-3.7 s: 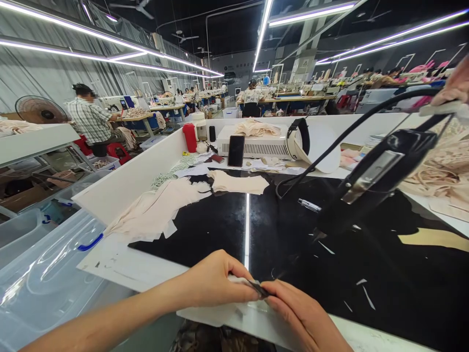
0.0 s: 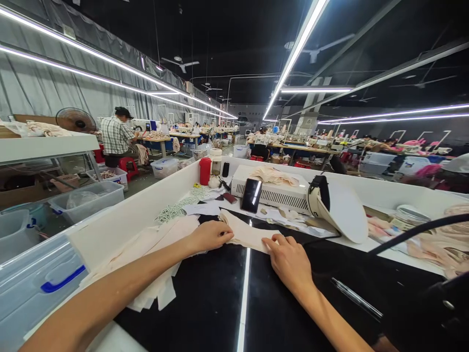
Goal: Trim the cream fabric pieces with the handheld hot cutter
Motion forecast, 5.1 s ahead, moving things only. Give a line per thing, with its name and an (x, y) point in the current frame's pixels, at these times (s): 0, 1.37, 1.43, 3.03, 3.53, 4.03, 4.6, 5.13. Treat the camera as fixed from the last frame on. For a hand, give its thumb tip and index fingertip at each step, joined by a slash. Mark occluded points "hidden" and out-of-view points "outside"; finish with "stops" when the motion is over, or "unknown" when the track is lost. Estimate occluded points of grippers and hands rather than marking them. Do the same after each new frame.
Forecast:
black handheld hot cutter: (436, 318) (436, 318) (436, 318) (436, 318) (436, 318) (413, 295) (398, 282) (389, 274)
cream fabric piece: hidden (158, 255) (157, 256) (231, 319) outside outside outside outside
left hand: (232, 235)/(230, 240) (191, 226)/(187, 225) (193, 227)/(189, 229) (211, 330)/(202, 326) outside outside outside outside
right hand: (273, 246)/(263, 243) (249, 300)/(232, 295) (244, 298)/(230, 291) unknown

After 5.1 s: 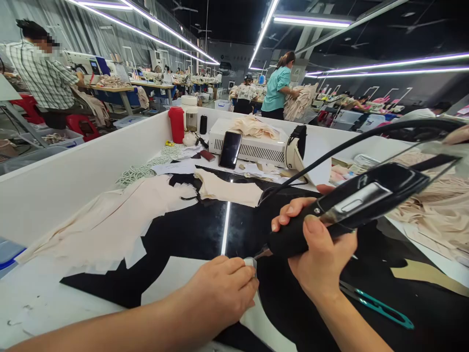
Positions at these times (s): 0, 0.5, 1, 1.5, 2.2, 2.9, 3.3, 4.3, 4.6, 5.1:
black handheld hot cutter: (348, 207) (341, 213) (340, 211) (352, 209) (340, 212) (339, 210) (331, 213) (411, 255) (400, 253) (400, 252)
cream fabric piece: (245, 311) (244, 314) (243, 314) (242, 315) (242, 317) (241, 316) (240, 314) (199, 264) stops
left hand: (257, 297)/(254, 283) (252, 298)/(252, 281) (253, 295)/(254, 280) (252, 296)/(252, 280) (250, 295)/(252, 282) (252, 296)/(251, 280) (251, 298)/(250, 279) (271, 334)/(268, 310) (267, 331)/(263, 304) (260, 326)/(260, 301)
right hand: (298, 210)/(318, 189) (292, 214)/(308, 196) (292, 215)/(308, 198) (297, 210)/(313, 195) (291, 213)/(308, 198) (288, 211)/(305, 198) (283, 212)/(299, 200) (358, 262)/(368, 235) (343, 263)/(353, 235) (347, 262)/(358, 234)

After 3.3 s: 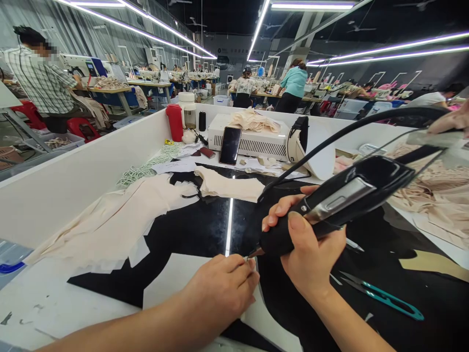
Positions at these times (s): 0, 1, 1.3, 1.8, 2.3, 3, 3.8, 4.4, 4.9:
black handheld hot cutter: (336, 205) (449, 258) (439, 256) (437, 254) (441, 258) (452, 272) (443, 285) (397, 245) (397, 243)
cream fabric piece: (245, 309) (202, 261) (202, 259) (201, 259) (201, 258) (200, 258) (205, 257) stops
left hand: (255, 293)/(254, 275) (276, 328)/(273, 304) (272, 325)/(268, 299) (265, 320)/(264, 296) (264, 320)/(263, 295) (264, 319)/(265, 295) (260, 312)/(261, 296) (261, 314)/(262, 300) (263, 315)/(262, 301)
right hand: (284, 207)/(301, 194) (364, 255)/(375, 226) (348, 257)/(359, 228) (352, 255)/(364, 226) (348, 256)/(362, 229) (359, 269)/(371, 238) (378, 281)/(389, 244) (332, 242)/(349, 217) (332, 246)/(351, 220)

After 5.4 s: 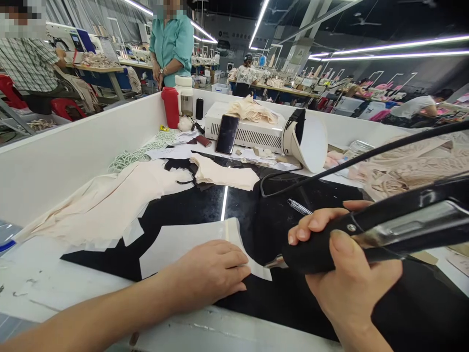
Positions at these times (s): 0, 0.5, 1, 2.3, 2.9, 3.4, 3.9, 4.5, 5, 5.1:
black handheld hot cutter: (385, 228) (382, 233) (396, 247) (328, 191) (303, 186) (307, 187) (309, 186) (309, 193) (317, 200) (312, 202)
cream fabric piece: (201, 238) (200, 238) (200, 237) (208, 269) (203, 267) stops
left hand: (247, 287)/(249, 275) (249, 288)/(252, 275) (248, 285)/(248, 276) (238, 254)/(247, 237) (231, 257)/(237, 239) (229, 257)/(236, 240) (230, 259)/(235, 241) (230, 259)/(241, 242) (229, 258)/(245, 240) (229, 257)/(246, 240)
right hand: (329, 226)/(349, 207) (319, 235)/(338, 210) (341, 241)/(355, 217) (294, 189)/(307, 187) (270, 189)/(285, 189) (272, 188)/(287, 186) (277, 188)/(290, 187) (273, 195)/(285, 191) (275, 203)/(287, 197) (272, 204)/(284, 197)

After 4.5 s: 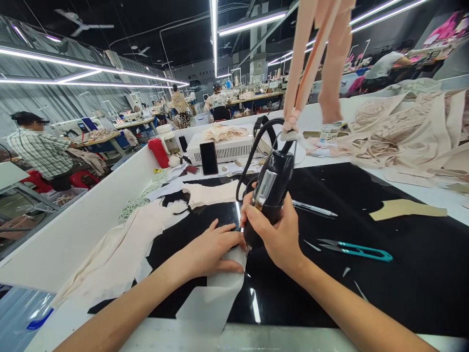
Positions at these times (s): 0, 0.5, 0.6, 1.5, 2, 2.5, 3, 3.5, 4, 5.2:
black handheld hot cutter: (270, 193) (273, 198) (271, 200) (270, 200) (276, 204) (290, 217) (307, 224) (299, 219) (263, 181) (266, 187)
cream fabric piece: (216, 292) (217, 294) (216, 294) (230, 289) (231, 274) (221, 282) (220, 289) (224, 291) (230, 288) (230, 292)
left hand: (242, 275)/(247, 254) (240, 274)/(251, 251) (241, 273)/(252, 251) (241, 274)/(236, 267) (216, 275)/(229, 283) (224, 249)/(239, 249) (223, 257)/(238, 254) (228, 259)/(239, 254) stops
right hand: (242, 203)/(254, 197) (241, 211)/(254, 202) (240, 212)/(252, 203) (242, 212)/(255, 198) (245, 210)/(258, 195) (256, 231)/(264, 209) (267, 238)/(273, 216) (265, 228)/(274, 208) (234, 191)/(251, 179) (236, 200)/(252, 186)

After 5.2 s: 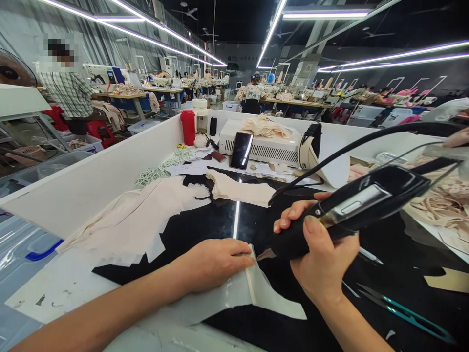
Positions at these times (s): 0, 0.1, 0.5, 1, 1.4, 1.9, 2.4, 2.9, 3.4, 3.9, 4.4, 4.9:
black handheld hot cutter: (350, 210) (350, 210) (374, 218) (365, 220) (373, 224) (378, 233) (445, 266) (460, 280) (422, 260) (403, 246) (384, 237) (394, 214)
cream fabric piece: (234, 295) (235, 295) (237, 295) (241, 295) (242, 296) (241, 295) (226, 271) (222, 266) (223, 271) (223, 273) (226, 271) (230, 282)
left hand: (239, 262)/(253, 263) (239, 262)/(253, 263) (247, 269)/(256, 272) (247, 275)/(257, 278) (248, 281)/(259, 282) (243, 280)/(257, 283) (254, 288)/(262, 295) (254, 297)/(259, 295) (257, 307)/(263, 302) (261, 314)/(266, 305) (261, 315)/(271, 303) (235, 251)/(232, 247)
right hand: (297, 210)/(317, 200) (295, 209)/(315, 200) (314, 216)/(333, 205) (306, 220)/(323, 207) (311, 223)/(328, 210) (318, 230)/(334, 216) (364, 263)/(376, 240) (367, 273)/(379, 249) (343, 255)/(357, 234) (328, 243)/(346, 228) (317, 235)/(334, 221) (312, 245)/(327, 215)

